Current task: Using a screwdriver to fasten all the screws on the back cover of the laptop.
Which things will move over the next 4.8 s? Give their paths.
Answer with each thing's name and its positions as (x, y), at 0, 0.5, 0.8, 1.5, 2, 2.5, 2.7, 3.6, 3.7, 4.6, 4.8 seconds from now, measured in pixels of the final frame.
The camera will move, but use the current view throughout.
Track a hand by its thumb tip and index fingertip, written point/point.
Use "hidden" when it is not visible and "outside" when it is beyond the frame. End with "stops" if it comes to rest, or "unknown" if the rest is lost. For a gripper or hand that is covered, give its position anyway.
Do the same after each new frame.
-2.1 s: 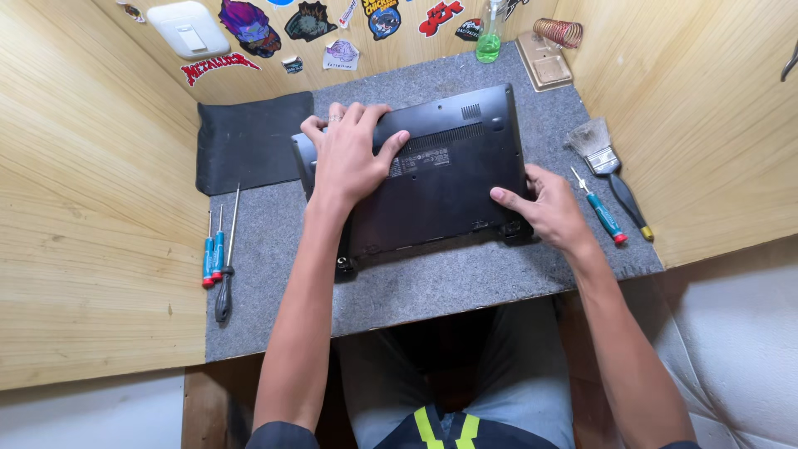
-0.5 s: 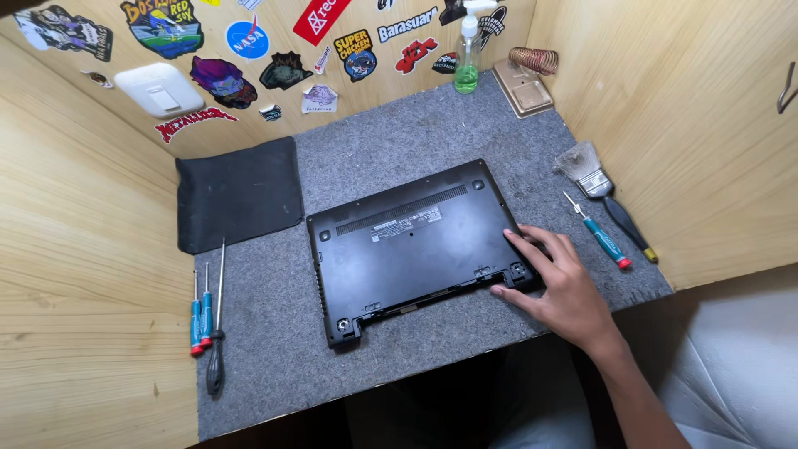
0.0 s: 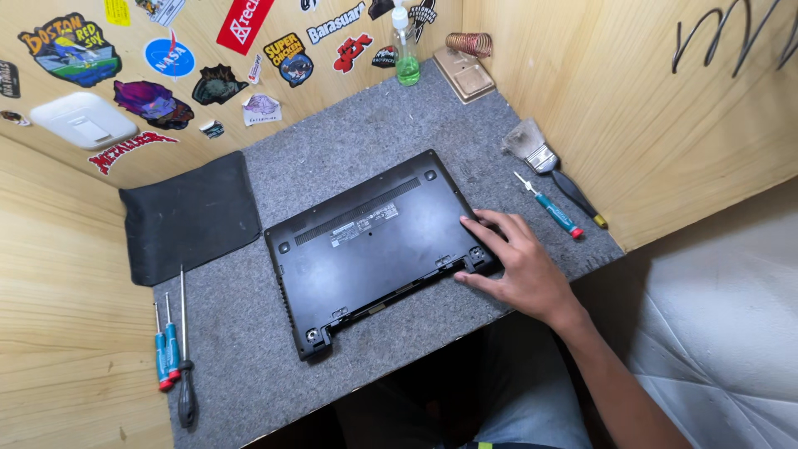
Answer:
black laptop: (378, 247) (378, 247) (378, 247) (378, 247) (377, 250) (376, 248) (368, 240) (367, 217) (365, 218) (317, 153) (316, 156)
small teal screwdriver with red cap: (550, 207) (550, 207) (543, 209) (412, 297) (298, 336) (286, 356) (235, 370) (178, 329) (177, 332) (112, 180) (114, 193)
right hand: (458, 285)/(459, 227) (489, 261)/(490, 221) (540, 232)/(548, 211) (447, 294)/(438, 271) (475, 291)/(479, 237) (471, 284)/(483, 234) (469, 268)/(480, 213) (459, 189)/(463, 169) (459, 189)/(464, 169) (415, 63)/(440, 78) (407, 63)/(418, 78)

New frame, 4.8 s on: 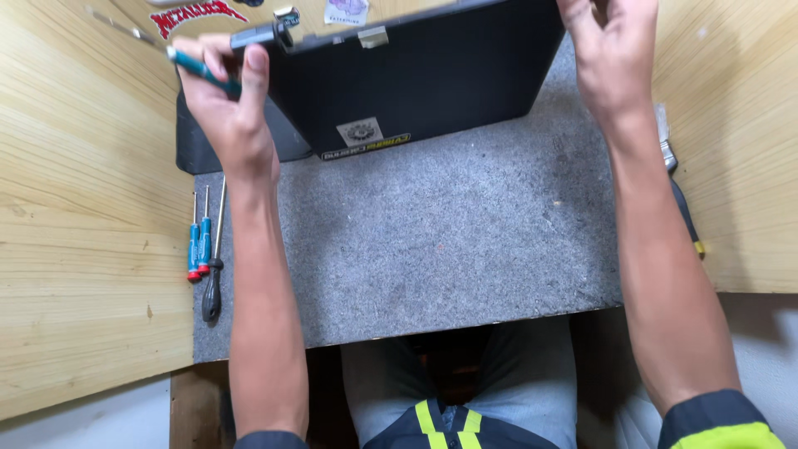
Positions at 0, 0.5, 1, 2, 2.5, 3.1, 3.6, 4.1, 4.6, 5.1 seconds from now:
black laptop: (409, 77) (440, 203) (438, 196) (437, 195) (437, 195) (437, 195) (437, 195) (441, 190) (470, 213) (464, 213)
small teal screwdriver with red cap: (185, 60) (306, 303) (321, 293) (299, 289) (295, 287) (294, 281) (292, 282) (308, 258) (325, 279) (306, 130)
paintbrush with black handle: (673, 177) (673, 177) (673, 177) (548, 133) (579, 137) (591, 136) (619, 145) (612, 136) stops
left hand: (252, 52)/(219, 84) (349, 303)/(322, 312) (349, 298)/(345, 275) (333, 291)/(314, 309) (329, 288)/(328, 258) (328, 286)/(327, 260) (327, 289)/(310, 304) (346, 281)/(325, 239) (358, 293)/(350, 291) (309, 156)/(309, 157)
right hand: outside/(567, 8) (592, 244)/(567, 232) (563, 264)/(555, 230) (531, 167)/(552, 143) (577, 193)/(586, 160) (591, 190)/(608, 160) (574, 188)/(577, 163) (508, 115)/(521, 112) (525, 131)/(543, 133) (524, 127)/(543, 131)

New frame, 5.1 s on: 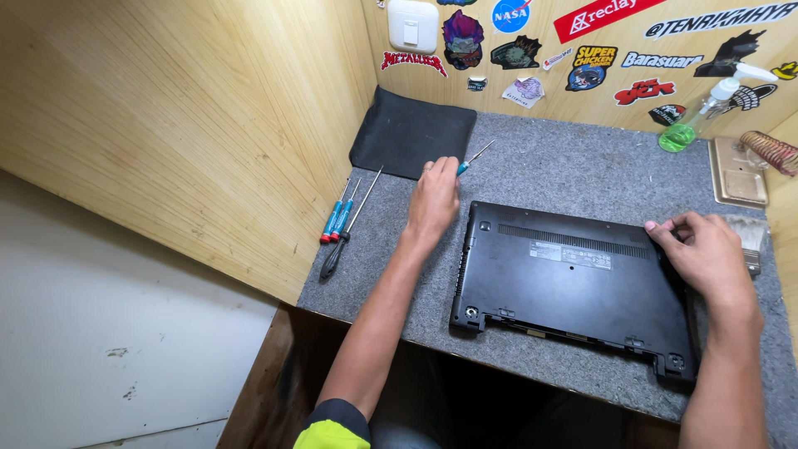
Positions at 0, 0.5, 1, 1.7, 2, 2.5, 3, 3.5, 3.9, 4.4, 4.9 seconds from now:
small teal screwdriver with red cap: (464, 166) (464, 174) (475, 172) (490, 177) (500, 184) (502, 197) (495, 195) (493, 196) (498, 201) (501, 201) (492, 196)
left hand: (455, 186)/(456, 186) (452, 195)/(456, 193) (506, 191)/(483, 198) (529, 198)/(497, 208) (533, 190)/(509, 213) (527, 205)/(527, 197) (520, 200)/(523, 197) (515, 200)/(516, 198) (517, 203)/(517, 205) (517, 203)/(517, 204) (503, 202)/(508, 196)
right hand: (650, 233)/(665, 244) (651, 233)/(666, 242) (595, 215)/(594, 209) (539, 204)/(538, 200) (551, 199)/(555, 200) (569, 196)/(575, 192) (560, 201)/(562, 195) (558, 203)/(560, 198) (562, 201)/(561, 196) (555, 205)/(551, 196) (631, 366)/(684, 287)

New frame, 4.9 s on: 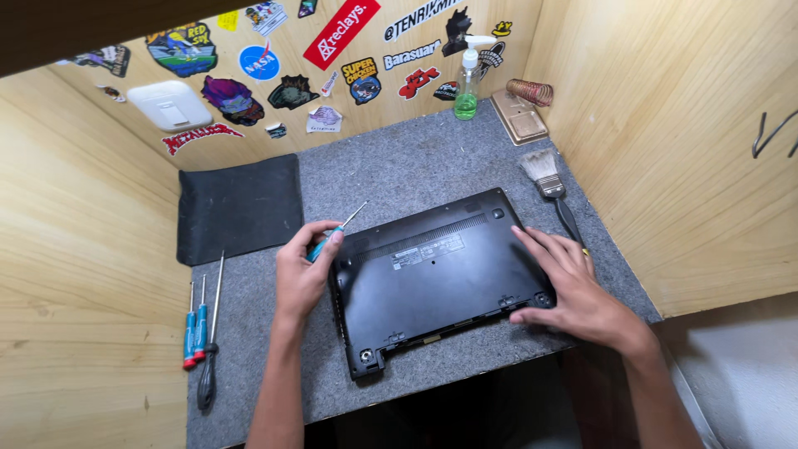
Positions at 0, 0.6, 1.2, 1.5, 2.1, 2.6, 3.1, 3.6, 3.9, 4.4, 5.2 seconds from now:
black laptop: (439, 277) (407, 271) (406, 270) (408, 269) (409, 267) (409, 267) (409, 267) (418, 267) (428, 270) (441, 255) (427, 255)
small teal screwdriver with red cap: (328, 239) (305, 231) (305, 228) (308, 229) (308, 229) (338, 264) (318, 279) (334, 304) (342, 261) (363, 166) (354, 159)
left hand: (340, 240)/(342, 231) (312, 230)/(314, 223) (308, 229)/(306, 224) (311, 230)/(308, 227) (310, 237)/(309, 228) (333, 277)/(328, 274) (311, 291)/(307, 288) (336, 323)/(330, 318) (343, 271)/(338, 270) (362, 169)/(360, 171) (349, 165)/(347, 167)
right hand: (511, 327)/(515, 238) (477, 335)/(493, 244) (512, 317)/(514, 285) (517, 309)/(517, 294) (514, 308)/(502, 283) (519, 310)/(501, 281) (516, 308)/(503, 287) (455, 211)/(441, 197) (496, 251)/(486, 227) (511, 341)/(507, 284) (488, 356)/(488, 310)

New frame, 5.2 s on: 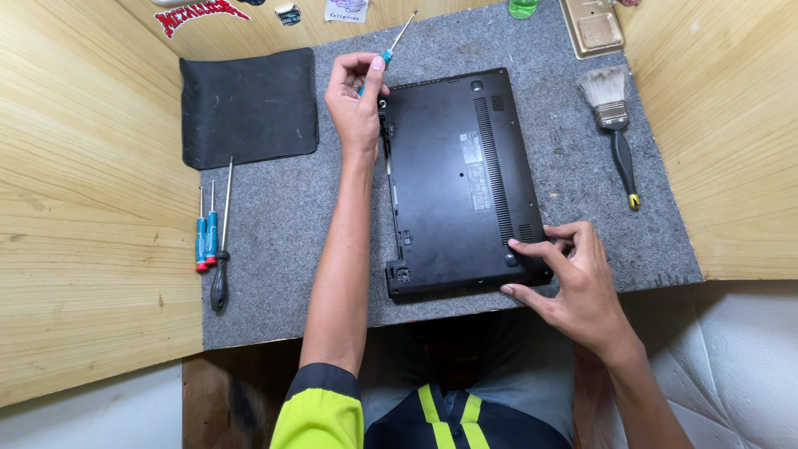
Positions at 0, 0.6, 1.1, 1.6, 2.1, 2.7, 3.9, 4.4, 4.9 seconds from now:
black laptop: (459, 185) (454, 186) (454, 186) (454, 186) (454, 186) (441, 187) (457, 190) stops
small teal screwdriver with red cap: (385, 59) (370, 251) (361, 269) (335, 273) (340, 253) (346, 259) (361, 220) (367, 245) hidden
left hand: (379, 66)/(376, 69) (365, 263)/(360, 262) (357, 282)/(354, 278) (362, 281)/(351, 283) (327, 257)/(321, 260) (327, 267)/(322, 270) (369, 226)/(357, 220) (383, 252)/(377, 256) (395, 252)/(416, 255)
right hand: (508, 297)/(516, 251) (513, 301)/(521, 254) (517, 301)/(522, 254) (514, 296)/(520, 252) (531, 300)/(540, 235) (514, 310)/(512, 307) (526, 272)/(548, 214) stops

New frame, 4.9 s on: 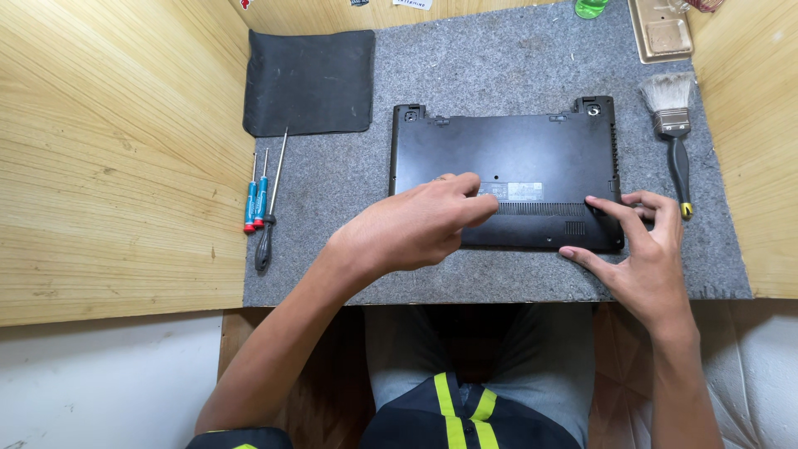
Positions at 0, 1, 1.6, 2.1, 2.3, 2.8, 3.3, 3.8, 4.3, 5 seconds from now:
small teal screwdriver with red cap: hidden hidden hidden (439, 215) (388, 215) (386, 226) stops
left hand: (442, 227)/(464, 231) (471, 228)/(472, 218) (457, 222)/(456, 213) (450, 217)/(426, 213) (385, 223)/(368, 228) (374, 231)/(373, 233) (374, 228)/(371, 231) (376, 229)/(373, 231) (380, 230)/(377, 232) (379, 232)/(374, 239)
right hand: (567, 260)/(594, 207) (568, 260)/(594, 207) (567, 259)/(593, 206) (568, 258)/(594, 206) (570, 260)/(596, 208) (461, 259)/(461, 243) (462, 245)/(466, 242) (471, 248)/(474, 243) (473, 237)/(475, 239) (474, 239)/(476, 236)

